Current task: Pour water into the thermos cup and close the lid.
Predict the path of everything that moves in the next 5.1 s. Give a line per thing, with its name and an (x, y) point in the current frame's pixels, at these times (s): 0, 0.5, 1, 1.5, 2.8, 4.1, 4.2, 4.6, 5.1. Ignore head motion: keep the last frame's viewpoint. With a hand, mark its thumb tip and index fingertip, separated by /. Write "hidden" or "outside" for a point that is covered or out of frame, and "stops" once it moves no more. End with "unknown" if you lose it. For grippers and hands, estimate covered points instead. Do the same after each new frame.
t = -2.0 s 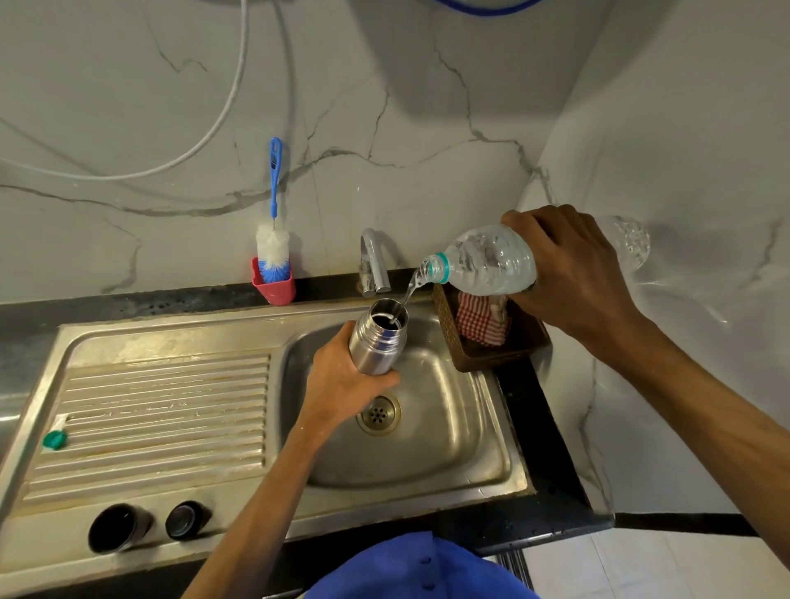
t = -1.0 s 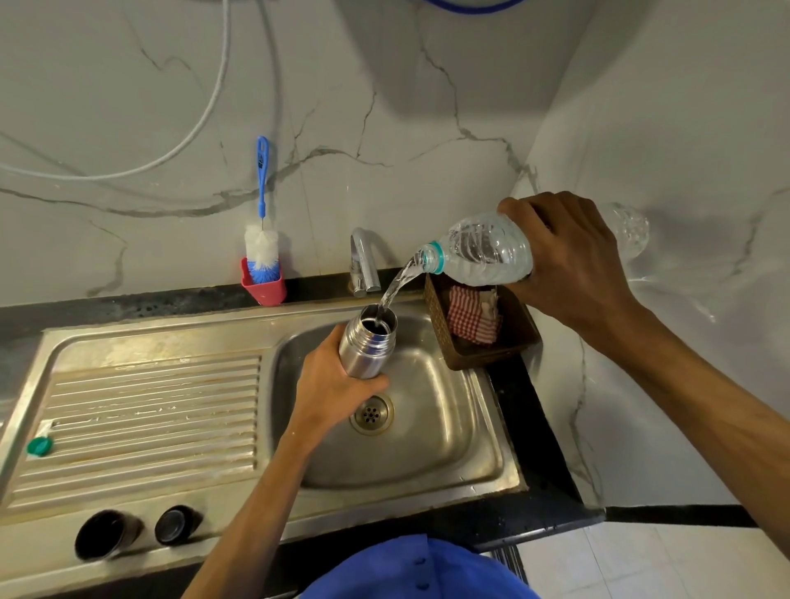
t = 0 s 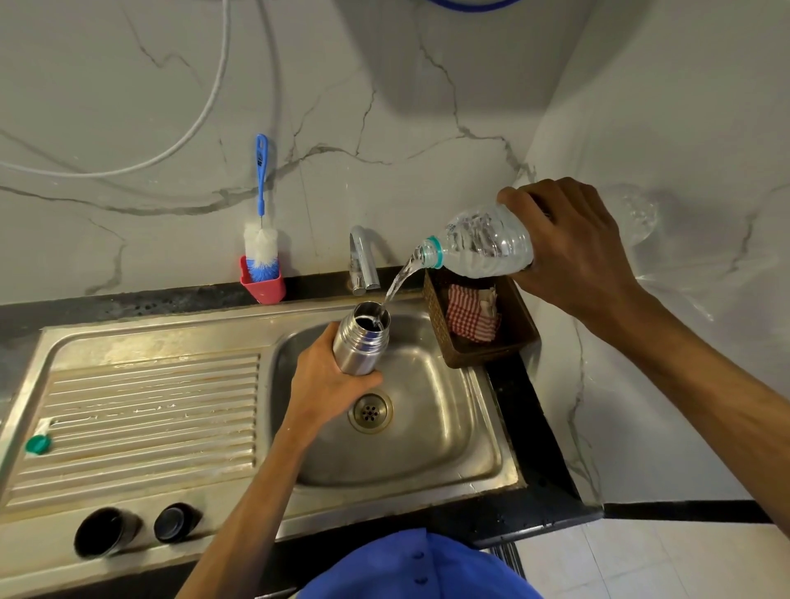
steel thermos body: (360, 343) (360, 344) (362, 346) (361, 348) (352, 355) (348, 359) stops
left hand: (383, 378)/(359, 336) (378, 380)/(357, 334) (382, 383)/(360, 336) (380, 383)/(356, 334) (374, 389)/(349, 346) (371, 394)/(349, 351) stops
right hand: (501, 252)/(513, 197) (501, 251)/(514, 193) (504, 246)/(516, 193) (503, 245)/(515, 190) (500, 253)/(509, 194) (510, 248)/(514, 190) (510, 249)/(515, 190) (518, 245)/(515, 190) (523, 248)/(518, 192)

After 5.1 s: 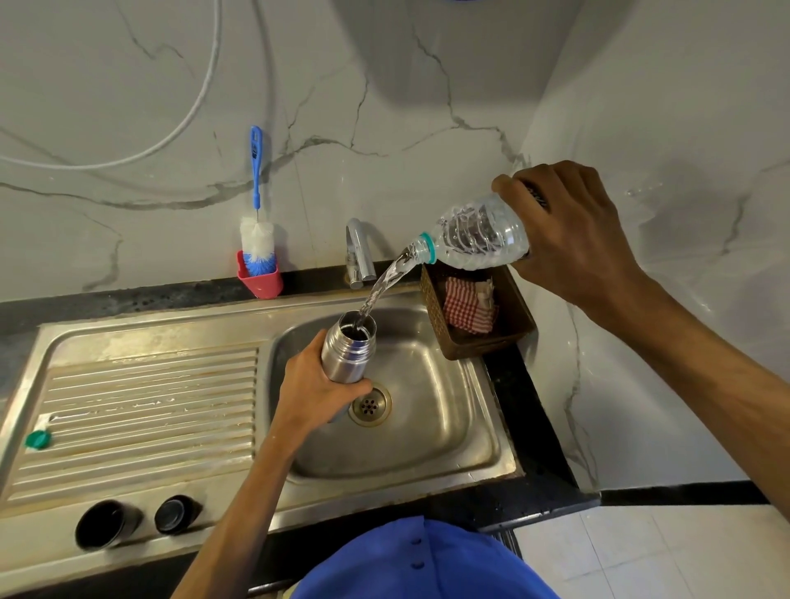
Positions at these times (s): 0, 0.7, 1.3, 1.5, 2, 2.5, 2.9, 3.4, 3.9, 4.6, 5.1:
clear plastic water bottle: (520, 227) (522, 233) (485, 250) (468, 263) (310, 293) (122, 303) (111, 293) (99, 310) (79, 309) stops
steel thermos body: (348, 352) (354, 352) (354, 343) (340, 344) (198, 381) outside outside outside outside outside outside
left hand: (370, 387)/(347, 341) (377, 386)/(355, 346) (377, 378)/(354, 334) (366, 380)/(341, 334) (241, 409)/(205, 377) outside outside outside outside outside outside
right hand: (517, 235)/(511, 178) (509, 243)/(510, 186) (464, 283)/(488, 217) (443, 295)/(468, 245) (286, 322)/(312, 264) (94, 324)/(142, 288) (89, 309)/(133, 280) (80, 322)/(124, 291) (52, 332)/(120, 286) (1, 443)/outside (17, 442)/(14, 435)

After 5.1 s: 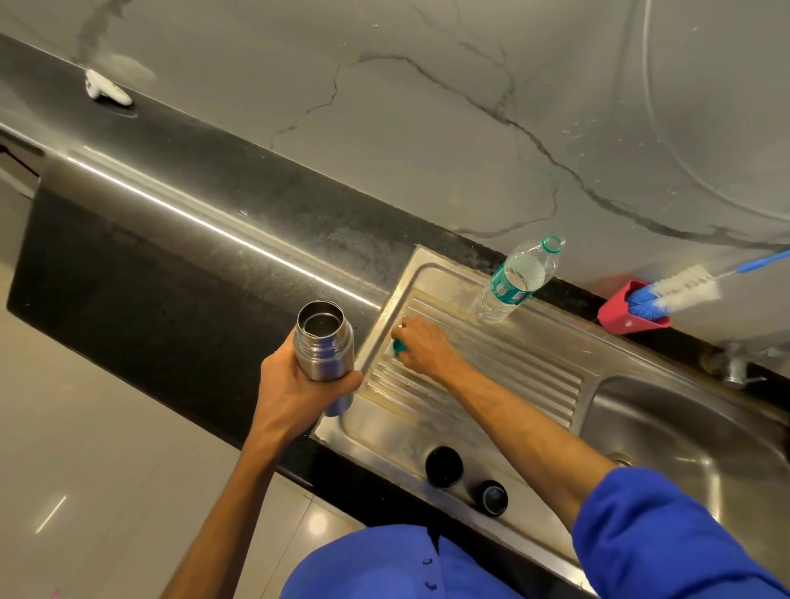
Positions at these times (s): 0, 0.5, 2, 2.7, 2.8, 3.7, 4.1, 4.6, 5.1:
small green bottle cap: (399, 347) (494, 254) (555, 234) (558, 238) (559, 239) (550, 233) (548, 236) (550, 244) (550, 244)
steel thermos body: (325, 351) (372, 339) (426, 339) (420, 340) (422, 341) (412, 345) (412, 345) (413, 372) (419, 417)
left hand: (355, 382)/(332, 338) (399, 376)/(380, 330) (448, 377)/(435, 329) (441, 379)/(428, 331) (443, 378)/(431, 331) (432, 380)/(420, 334) (434, 382)/(421, 337) (439, 413)/(422, 361) (449, 464)/(426, 403)
right hand: (397, 348)/(394, 339) (487, 259)/(502, 248) (544, 229)/(562, 234) (554, 237)/(560, 237) (556, 236)/(562, 237) (549, 236)/(554, 222) (541, 237)/(551, 234) (497, 475)/(497, 437) (491, 524)/(496, 490)

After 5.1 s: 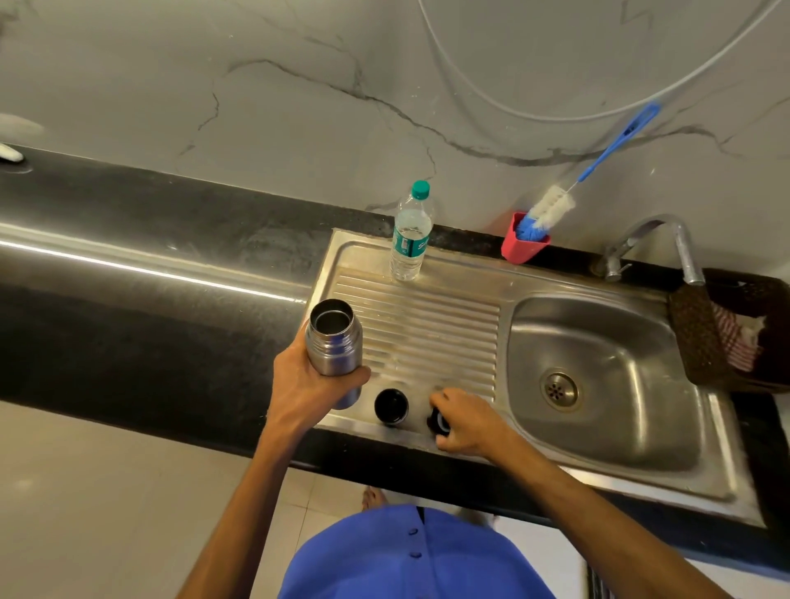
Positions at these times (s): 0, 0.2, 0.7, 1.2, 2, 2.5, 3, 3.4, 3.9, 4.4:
steel thermos body: (334, 346) (355, 348) (544, 335) (670, 357) (694, 366) (693, 354) (680, 351) (676, 347) (669, 348) (677, 353)
black thermos stopper: (439, 421) (470, 361) (687, 267) outside outside outside (776, 329) (745, 316) (755, 332) (761, 327)
left hand: (368, 377)/(339, 333) (386, 380)/(363, 340) (565, 374)/(556, 326) (699, 392)/(676, 338) (720, 397)/(704, 346) (717, 383)/(707, 333) (705, 381)/(689, 335) (720, 373)/(684, 330) (694, 371)/(672, 328) (705, 377)/(684, 332)
right hand: (438, 438)/(438, 411) (459, 371)/(470, 348) (701, 284)/(700, 235) outside outside/(773, 323) outside/(754, 315) (760, 353)/(749, 323) (719, 325)/(728, 309) (762, 356)/(719, 311) (738, 345)/(730, 318)

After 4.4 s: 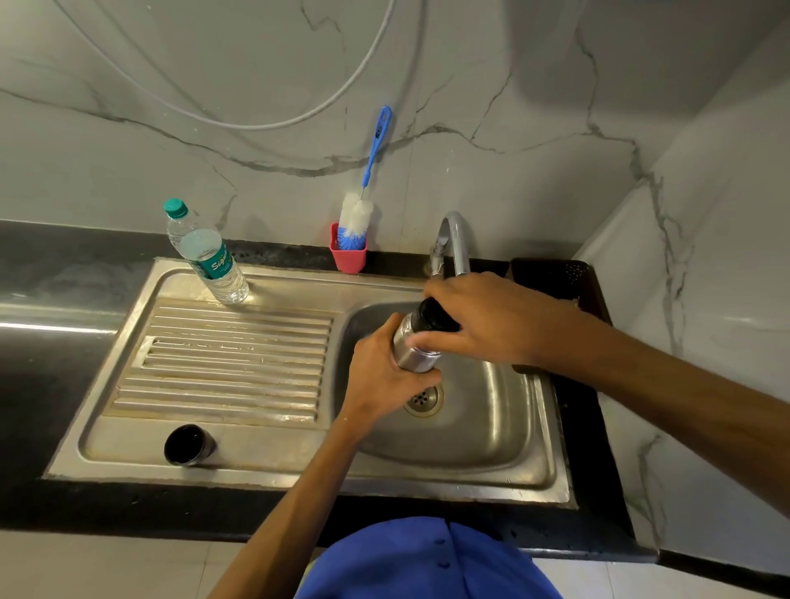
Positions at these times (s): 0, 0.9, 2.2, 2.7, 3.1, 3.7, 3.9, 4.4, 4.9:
steel thermos body: (415, 350) hidden (265, 339) outside outside (85, 439) (75, 440) (80, 430) (68, 437)
black thermos stopper: (436, 316) (420, 337) (265, 299) outside outside (89, 417) hidden hidden hidden
steel cup lid with black interior: (189, 446) (189, 446) (189, 446) (189, 446) (174, 418) (10, 383) (20, 418) (53, 400) (48, 418)
left hand: (440, 371)/(420, 328) (432, 393)/(439, 362) (304, 357)/(268, 328) outside (23, 463)/outside (116, 456)/(91, 420) (106, 448)/(82, 416) (112, 435)/(87, 402) (101, 440)/(77, 408)
right hand: (412, 338)/(426, 310) (407, 363)/(406, 339) (235, 237)/(255, 261) (196, 467)/(143, 443) (141, 435)/(173, 404) outside outside (36, 431)/outside (30, 437)/outside

